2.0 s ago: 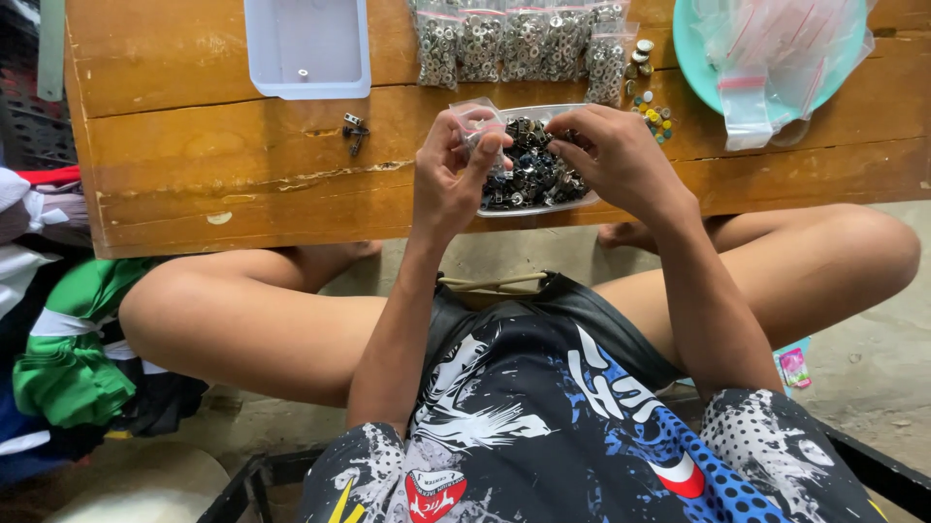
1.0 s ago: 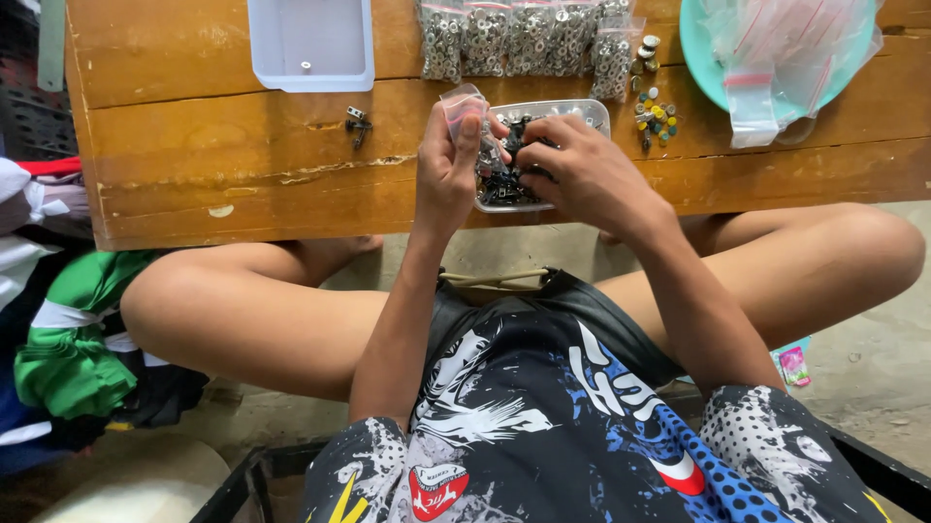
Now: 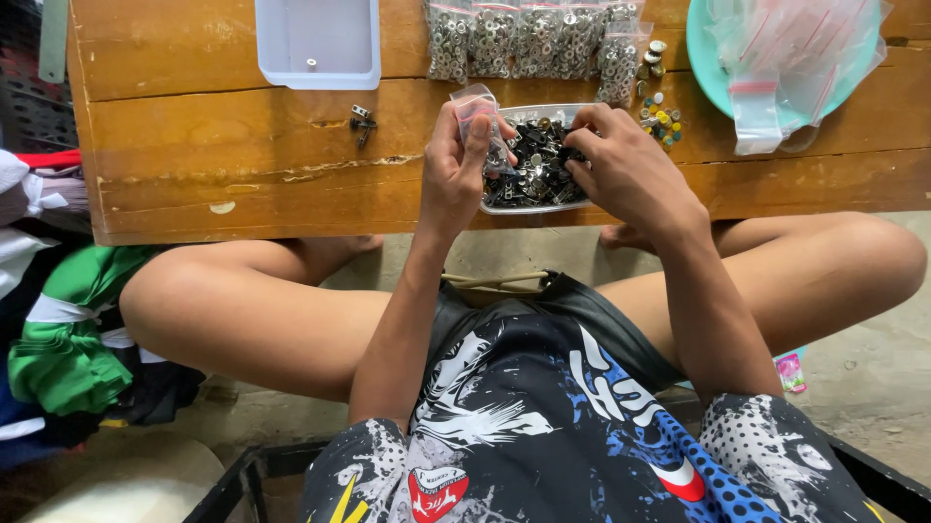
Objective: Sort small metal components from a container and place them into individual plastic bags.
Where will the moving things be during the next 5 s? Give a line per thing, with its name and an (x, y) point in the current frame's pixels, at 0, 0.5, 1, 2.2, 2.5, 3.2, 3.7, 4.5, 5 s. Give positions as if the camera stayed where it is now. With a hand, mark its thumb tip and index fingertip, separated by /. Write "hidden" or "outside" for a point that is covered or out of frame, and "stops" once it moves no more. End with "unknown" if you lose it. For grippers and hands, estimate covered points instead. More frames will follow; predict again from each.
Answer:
small clear zip bag of metal parts: (482, 123) (483, 126) (486, 127) (488, 130) (488, 128) (488, 128) (476, 131) (454, 121) (455, 121)
left hand: (485, 120)/(494, 117) (482, 120)/(497, 115) (484, 120)/(498, 114) (485, 120)/(500, 113) (485, 120)/(499, 113) (488, 123)/(500, 116) (474, 123)/(490, 119) (452, 116)/(467, 108) (453, 114)/(469, 107)
right hand: (566, 164)/(569, 144) (570, 160)/(574, 153) (575, 140)/(573, 141) (555, 166)/(548, 154) (547, 189)/(545, 172) (543, 193)/(537, 170) (531, 165)/(528, 139) (506, 187)/(481, 168) (543, 175)/(543, 170)

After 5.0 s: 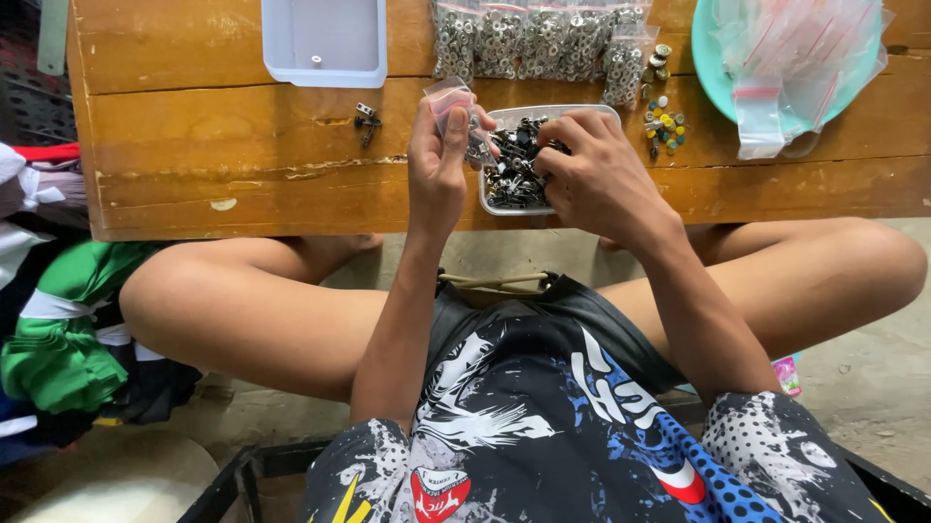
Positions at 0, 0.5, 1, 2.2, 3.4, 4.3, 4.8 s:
small clear zip bag of metal parts: (460, 119) (456, 117) (453, 119) (462, 124) (512, 157) (461, 140) (460, 138)
left hand: (458, 112)/(473, 106) (456, 112)/(471, 106) (454, 114)/(469, 109) (462, 117)/(476, 113) (529, 160)/(527, 149) (459, 139)/(474, 120) (460, 135)/(474, 116)
right hand: (545, 176)/(545, 171) (525, 189)/(517, 177) (487, 147)/(502, 140) (532, 167)/(533, 144) (667, 79)/(653, 71) (518, 181)/(505, 178) (509, 174)/(493, 162)

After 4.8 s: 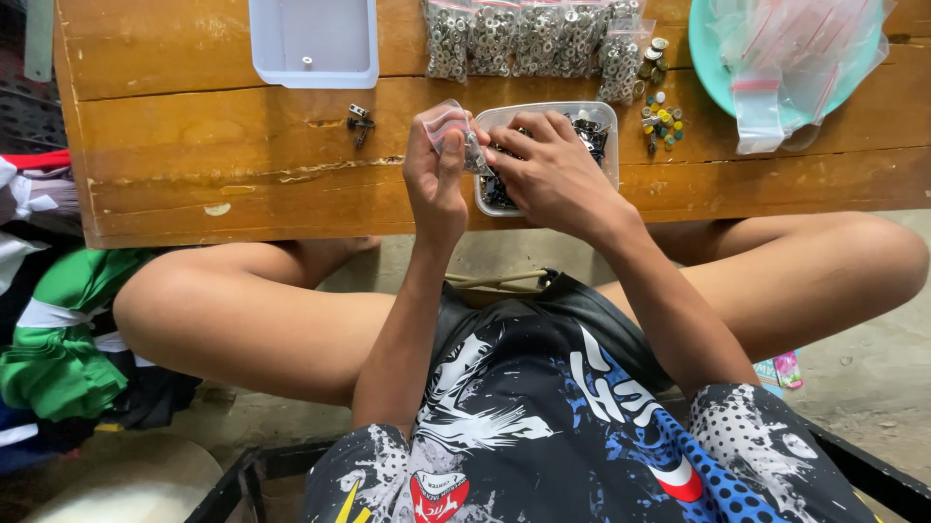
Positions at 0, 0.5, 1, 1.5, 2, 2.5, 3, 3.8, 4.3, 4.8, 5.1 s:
small clear zip bag of metal parts: (454, 135) (453, 132) (454, 133) (452, 134) (456, 135) (464, 138) (521, 150) (480, 129) stops
left hand: (454, 132)/(468, 112) (447, 130)/(463, 113) (451, 132)/(466, 112) (451, 133)/(465, 115) (457, 133)/(471, 116) (466, 137)/(476, 123) (546, 163)/(529, 130) (481, 135)/(481, 105) (487, 131)/(488, 106) (484, 133)/(486, 110) (476, 132)/(479, 103)
right hand: (505, 170)/(489, 159) (538, 173)/(541, 174) (513, 166)/(510, 162) (514, 164)/(525, 162) (500, 162)/(497, 156) (521, 144)/(533, 144) (547, 139)/(554, 137) (508, 183)/(511, 175) (511, 203)/(505, 155) (520, 154)/(518, 143) (503, 200)/(503, 146)

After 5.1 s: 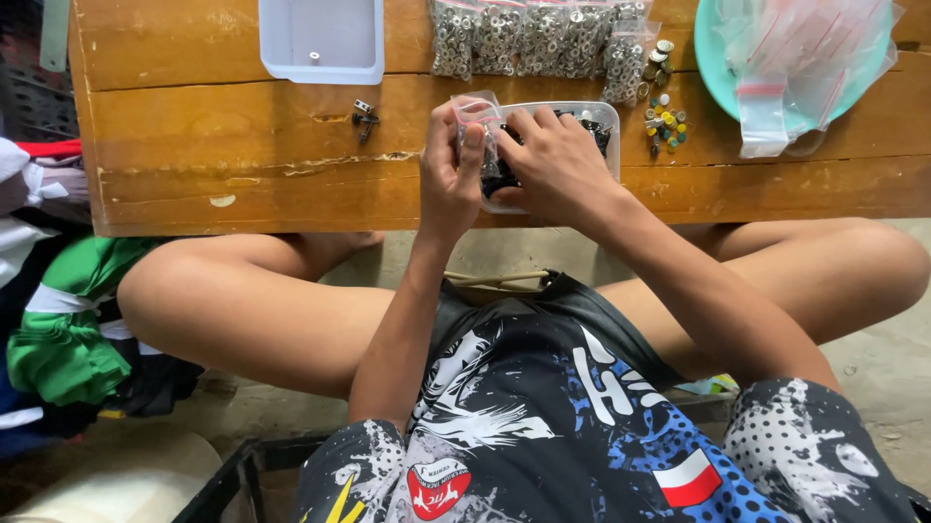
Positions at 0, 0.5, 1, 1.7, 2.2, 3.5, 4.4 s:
right hand: (504, 197)/(505, 143) (536, 156)/(531, 149) (520, 198)/(509, 156) (534, 163)/(520, 153) (524, 152)/(537, 149) (554, 141)/(549, 129) (533, 155)/(549, 154)

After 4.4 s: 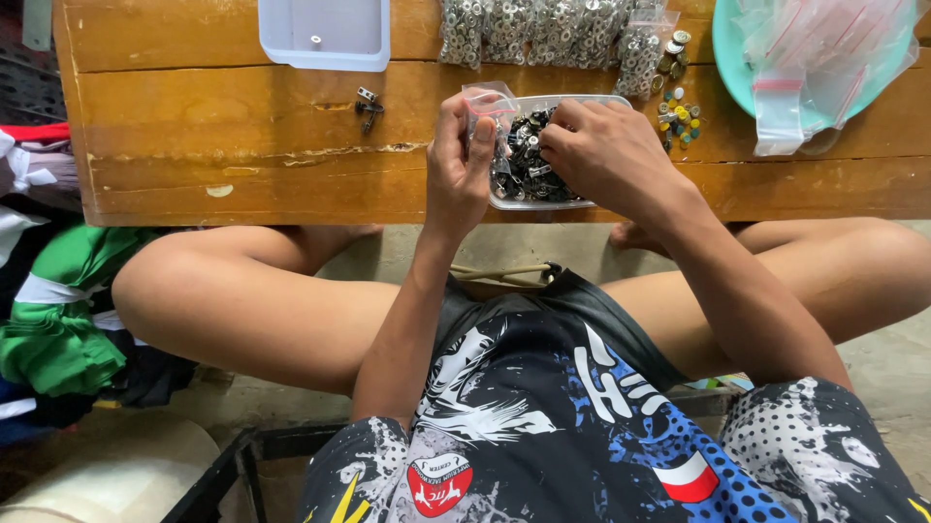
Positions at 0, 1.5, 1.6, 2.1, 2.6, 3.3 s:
right hand: (539, 148)/(555, 147) (532, 180)/(518, 167) (524, 209)/(513, 193) (533, 177)/(536, 169) (551, 160)/(544, 145) (536, 155)/(551, 138)

